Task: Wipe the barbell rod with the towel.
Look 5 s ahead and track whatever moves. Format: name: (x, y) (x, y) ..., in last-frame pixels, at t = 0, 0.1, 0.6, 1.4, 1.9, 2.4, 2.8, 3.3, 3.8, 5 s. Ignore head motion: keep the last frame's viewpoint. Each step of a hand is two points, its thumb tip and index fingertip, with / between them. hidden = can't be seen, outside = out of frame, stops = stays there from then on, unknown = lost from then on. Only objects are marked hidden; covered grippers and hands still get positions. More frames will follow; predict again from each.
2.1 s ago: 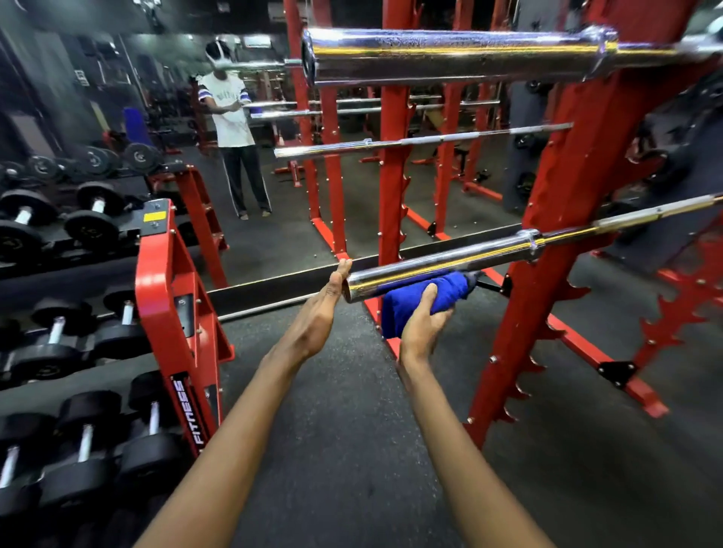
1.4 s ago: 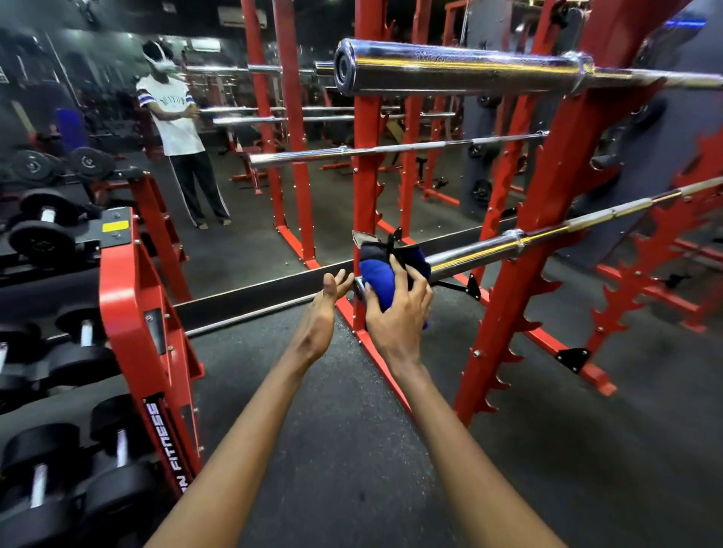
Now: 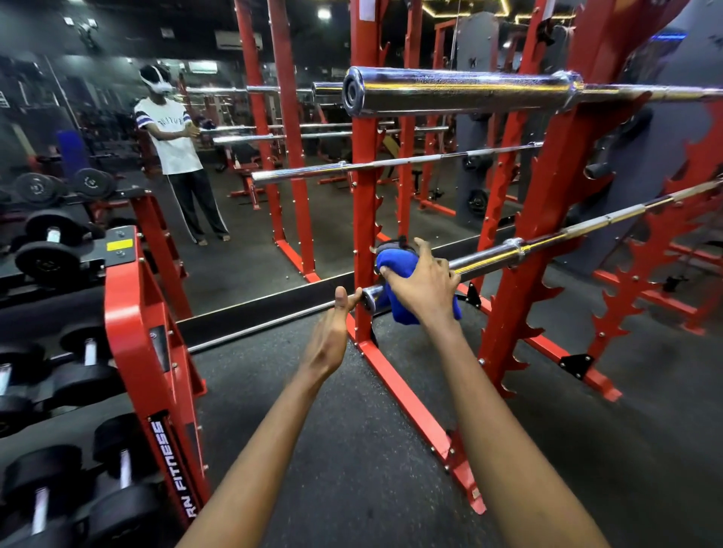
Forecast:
blue and black towel: (407, 280) (405, 281) (394, 283) (404, 315) (398, 308) (453, 295) (457, 199) (448, 87) (440, 77) (398, 69)
left hand: (339, 287)/(363, 290) (341, 290)/(364, 292) (343, 293)/(366, 293) (344, 275)/(371, 289) (359, 271)/(371, 294) (377, 276)/(371, 282) (381, 168)/(341, 131) (363, 74)/(362, 56) (358, 73)/(356, 48) (339, 89)/(348, 62)
right hand: (385, 265)/(413, 248) (374, 268)/(395, 270) (361, 271)/(371, 272) (424, 301)/(402, 294) (421, 302)/(394, 290) (466, 287)/(456, 296) (450, 195)/(484, 193) (432, 74)/(465, 48) (439, 45)/(439, 25) (383, 52)/(397, 22)

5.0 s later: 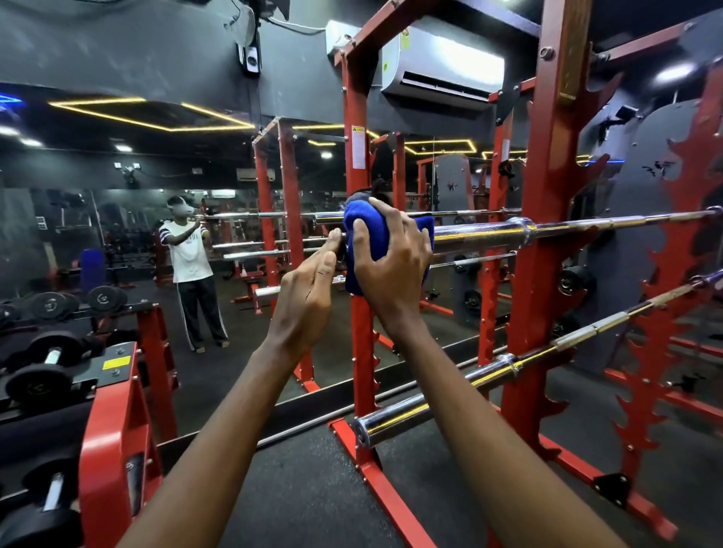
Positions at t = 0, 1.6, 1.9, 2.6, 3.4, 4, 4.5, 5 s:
blue and black towel: (377, 235) (403, 243) (417, 230) (392, 232) (454, 233) (469, 234) (473, 233) (456, 262)
left hand: (329, 255)/(337, 232) (349, 244)/(340, 240) (350, 239)/(353, 234) (346, 236)/(347, 239) (378, 239)/(364, 233) (402, 220)/(384, 247) stops
right hand: (364, 226)/(375, 203) (400, 236)/(424, 239) (408, 215)/(424, 203) (364, 207)/(371, 222) (449, 229)/(454, 213) (461, 232)/(467, 217) (463, 233)/(478, 216) (471, 262)/(444, 263)

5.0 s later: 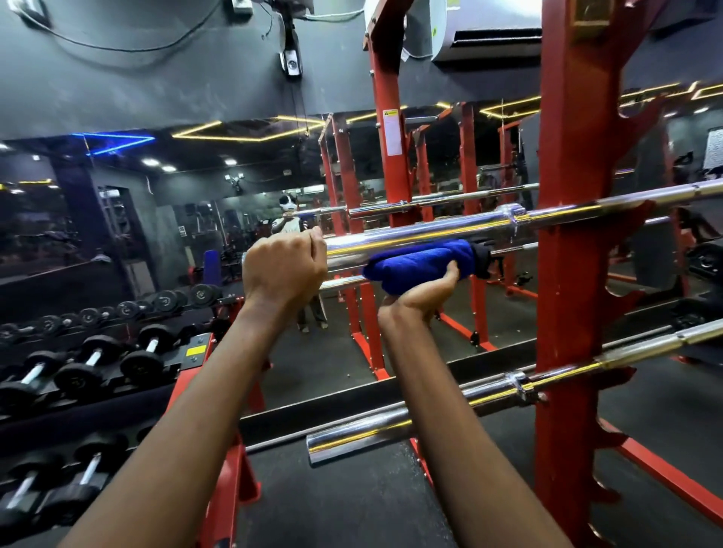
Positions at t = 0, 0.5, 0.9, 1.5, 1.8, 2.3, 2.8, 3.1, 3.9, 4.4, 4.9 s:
blue and black towel: (424, 266) (376, 275) (471, 252) (485, 211) (506, 207) (522, 208) (536, 209) (539, 209) (587, 200) (576, 191) (653, 157)
left hand: (312, 233)/(303, 264) (312, 234)/(303, 257) (400, 221)/(386, 229) (406, 224)/(397, 240) (436, 207)/(421, 229) (461, 210)/(440, 233) (458, 209)/(439, 237) (456, 209)/(441, 238) (533, 214)/(503, 207) (531, 217)/(516, 210) (551, 204)/(536, 222)
right hand: (438, 266)/(413, 266) (422, 256)/(384, 247) (485, 236)/(472, 245) (467, 212)/(482, 199) (489, 204)/(507, 170) (523, 201)/(525, 190) (536, 209)/(538, 195) (532, 208)/(538, 196) (572, 204)/(590, 194) (577, 188)/(590, 180) (638, 172)/(625, 141)

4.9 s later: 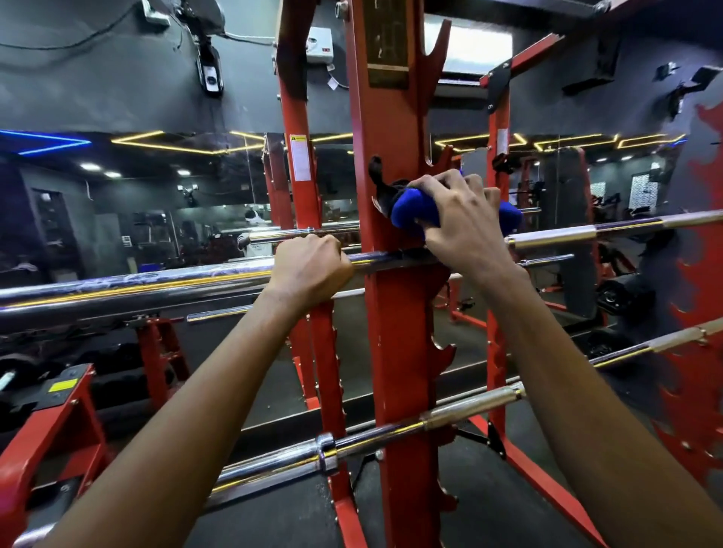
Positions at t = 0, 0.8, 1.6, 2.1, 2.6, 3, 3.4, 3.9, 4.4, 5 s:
blue and black towel: (435, 210) (458, 225) (480, 239) (488, 242) (509, 240) (527, 257) (511, 258) (552, 240) (558, 236) (563, 233)
left hand: (337, 253)/(327, 270) (374, 252)/(363, 250) (412, 250)/(402, 245) (435, 256)/(434, 239) (455, 252)/(441, 236) (460, 250)/(447, 238) (484, 233)/(466, 246) (493, 228)/(474, 248) (500, 230)/(477, 253) (514, 226)/(494, 246)
right hand: (423, 224)/(409, 191) (466, 242)/(446, 207) (465, 266)/(461, 227) (479, 259)/(485, 230) (493, 256)/(515, 230) (523, 255)/(533, 252) (528, 261)/(524, 252) (536, 247)/(548, 234) (520, 221)/(524, 218) (539, 226)/(538, 223)

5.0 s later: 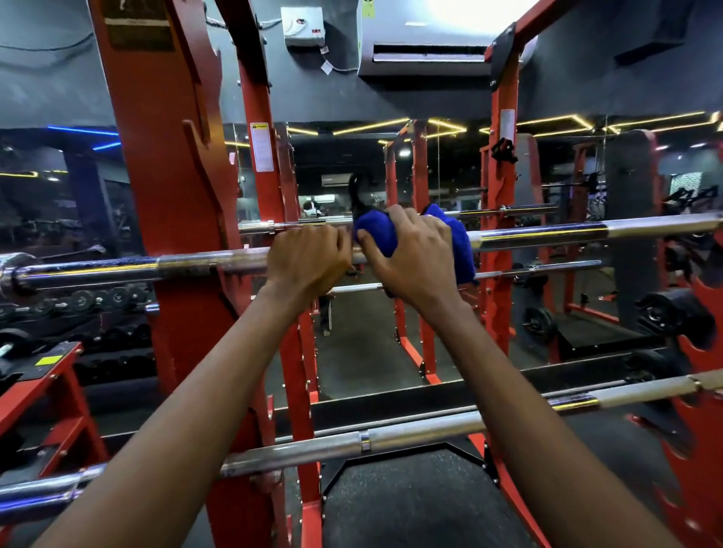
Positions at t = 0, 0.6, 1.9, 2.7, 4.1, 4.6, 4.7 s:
blue and black towel: (415, 241) (459, 239) (518, 239) (562, 230) (584, 260) (609, 229) (616, 225)
left hand: (343, 230)/(329, 255) (353, 239)/(351, 235) (381, 251)/(379, 229) (458, 237)/(446, 224) (516, 228)/(494, 239) (528, 220)/(505, 242) (528, 221)/(503, 240)
right hand: (370, 230)/(389, 226) (431, 236)/(450, 218) (477, 230)/(502, 213) (533, 227)/(550, 214) (625, 241)/(595, 243) (591, 216)/(606, 204) (604, 209)/(613, 202)

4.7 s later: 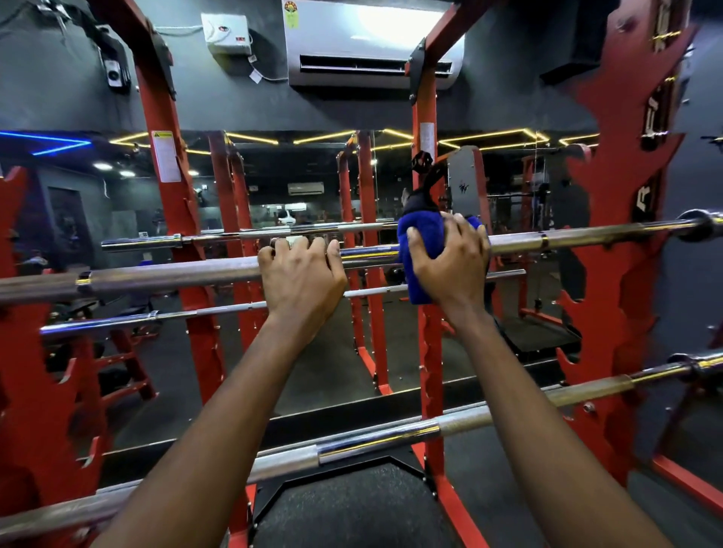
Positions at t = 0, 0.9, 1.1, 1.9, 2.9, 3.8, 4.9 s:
blue and black towel: (435, 246) (480, 247) (495, 239) (509, 241) (558, 236) (573, 253) (597, 221)
left hand: (331, 244)/(320, 264) (409, 253)/(395, 238) (410, 252)/(394, 241) (447, 249)/(438, 234) (496, 241)/(476, 244) (517, 222)/(489, 251) (537, 229)/(505, 237)
right hand: (415, 231)/(438, 223) (462, 237)/(484, 231) (472, 223)/(498, 220) (516, 222)/(529, 196) (537, 234)/(543, 207) (589, 255)/(575, 246) (577, 221)/(600, 209)

